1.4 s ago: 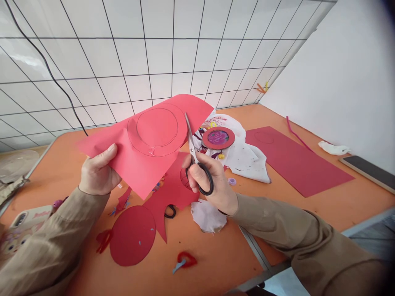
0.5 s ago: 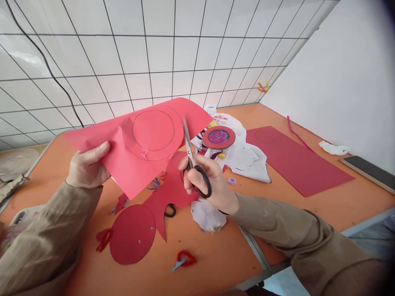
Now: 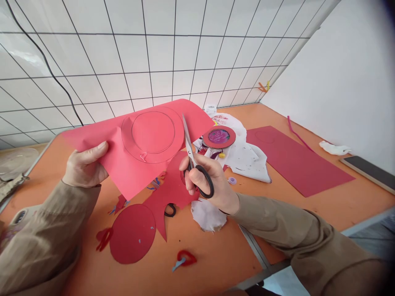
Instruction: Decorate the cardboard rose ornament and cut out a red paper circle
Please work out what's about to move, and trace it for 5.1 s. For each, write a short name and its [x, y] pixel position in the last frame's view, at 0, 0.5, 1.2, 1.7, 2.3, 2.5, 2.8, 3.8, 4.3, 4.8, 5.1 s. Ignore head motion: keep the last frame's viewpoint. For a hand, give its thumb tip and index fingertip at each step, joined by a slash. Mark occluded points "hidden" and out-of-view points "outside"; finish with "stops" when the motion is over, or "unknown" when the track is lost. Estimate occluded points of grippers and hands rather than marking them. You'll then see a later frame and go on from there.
red paper sheet with traced circles: [139, 139] [138, 138] [141, 140] [141, 140] [140, 140] [140, 139] [139, 139] [133, 135] [130, 136] [128, 135] [127, 135]
left hand: [110, 139]/[111, 119] [108, 139]/[103, 113] [110, 142]/[110, 119] [112, 144]/[110, 119] [110, 143]/[108, 117] [108, 144]/[104, 115] [108, 143]/[106, 117] [101, 141]/[104, 118] [101, 139]/[100, 114] [99, 141]/[105, 120] [99, 140]/[104, 117]

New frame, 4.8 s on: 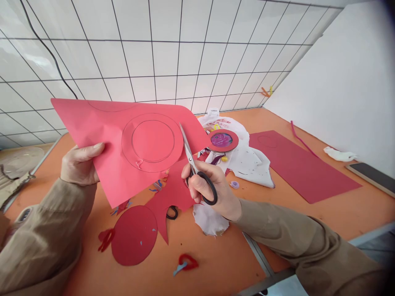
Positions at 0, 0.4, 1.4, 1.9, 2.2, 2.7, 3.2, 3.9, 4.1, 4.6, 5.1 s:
red paper sheet with traced circles: [133, 137] [132, 137] [126, 137] [121, 137] [120, 136] [130, 139] [155, 160] [155, 198] [161, 200] [157, 189] [133, 176]
black-handled scissors: [195, 170] [195, 170] [194, 175] [191, 178] [191, 186] [220, 142] [207, 149] [194, 157] [194, 160] [195, 156] [208, 158]
left hand: [105, 142]/[112, 122] [106, 141]/[111, 119] [101, 142]/[103, 117] [98, 142]/[100, 114] [91, 141]/[99, 120] [94, 141]/[104, 128] [126, 161]/[132, 154] [129, 191]/[136, 188] [130, 188]/[130, 192] [132, 194]/[134, 190] [120, 184]/[121, 179]
right hand: [187, 175]/[187, 181] [187, 176]/[188, 182] [183, 184]/[188, 188] [181, 182]/[184, 190] [189, 198]/[183, 196] [222, 136]/[204, 145] unknown

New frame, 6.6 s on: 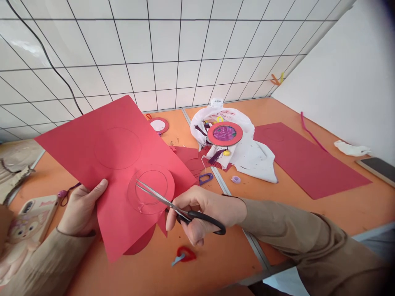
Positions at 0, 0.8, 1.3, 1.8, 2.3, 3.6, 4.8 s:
red paper sheet with traced circles: [120, 171] [111, 166] [111, 167] [111, 166] [118, 166] [112, 161] [111, 163]
black-handled scissors: [184, 214] [186, 179] [185, 177] [186, 177] [186, 181] stops
left hand: [112, 182]/[111, 174] [106, 176]/[101, 174] [107, 176]/[103, 173] [107, 177]/[103, 173] [111, 180]/[108, 177] [105, 179]/[100, 177] [104, 180]/[100, 176]
right hand: [184, 246]/[170, 229] [181, 184]/[177, 193] [179, 181]/[180, 192] [183, 180]/[180, 194] [181, 185]/[189, 196] [179, 188]/[184, 196] [176, 193]/[185, 196]

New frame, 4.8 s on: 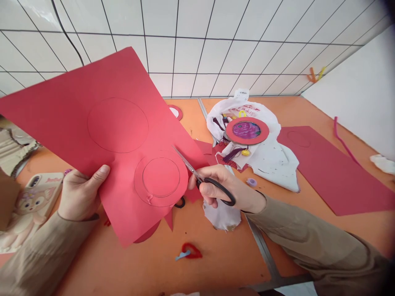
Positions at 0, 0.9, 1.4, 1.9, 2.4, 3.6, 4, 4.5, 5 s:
red paper sheet with traced circles: [120, 146] [123, 149] [122, 151] [122, 154] [123, 156] [123, 157] [125, 159] [126, 160] [129, 163]
black-handled scissors: [202, 179] [201, 181] [201, 183] [202, 183] [202, 183] [203, 184] [205, 185] [205, 186] [206, 189]
right hand: [194, 190]/[199, 193] [192, 193]/[198, 194] [194, 195]/[201, 197] [193, 196]/[199, 197] [192, 198]/[200, 198] [194, 197]/[203, 199] [195, 202]/[203, 202] [196, 201]/[204, 202] [196, 210]/[204, 205]

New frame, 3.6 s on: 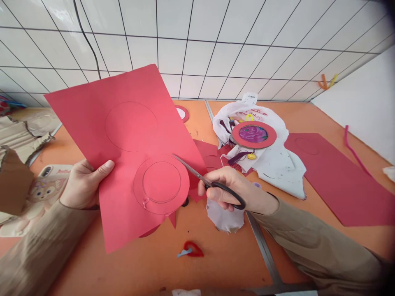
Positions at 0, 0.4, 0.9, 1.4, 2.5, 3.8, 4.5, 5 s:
red paper sheet with traced circles: [132, 152] [134, 154] [135, 156] [138, 158] [138, 159] [139, 162] [143, 166] [144, 168]
black-handled scissors: [210, 183] [211, 184] [211, 185] [212, 188] [211, 189] [210, 192] stops
left hand: [119, 162]/[115, 157] [120, 162]/[115, 157] [120, 162]/[115, 156] [123, 165]/[118, 161] [122, 165]/[118, 160] [120, 167]/[117, 162] [126, 170]/[122, 164] [126, 172]/[123, 166]
right hand: [201, 195]/[208, 198] [202, 200]/[209, 201] [202, 199]/[209, 201] [203, 207]/[209, 204] [202, 204]/[210, 205] [202, 210]/[212, 209] [203, 214]/[211, 210] [204, 214]/[211, 211]

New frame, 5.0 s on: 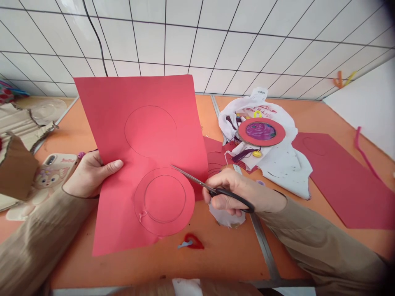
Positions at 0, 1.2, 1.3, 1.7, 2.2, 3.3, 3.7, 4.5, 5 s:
red paper sheet with traced circles: [148, 160] [149, 163] [150, 163] [151, 166] [149, 167] [152, 160] [157, 144] [160, 137] [158, 137]
black-handled scissors: [215, 190] [214, 193] [214, 193] [214, 195] [215, 197] [212, 190] [207, 188] stops
left hand: [129, 162]/[126, 157] [128, 164]/[126, 160] [128, 164]/[126, 160] [129, 165]/[127, 162] [128, 166]/[126, 162] [132, 151]/[138, 147] [134, 150]/[139, 143] [141, 139]/[143, 133] [138, 139]/[142, 134]
right hand: [207, 208]/[214, 205] [206, 211]/[216, 208] [206, 211]/[217, 209] [207, 213]/[219, 210] [210, 220]/[217, 211] [200, 211]/[211, 206] [198, 209]/[205, 203] [202, 200]/[200, 199] [197, 202]/[200, 202]

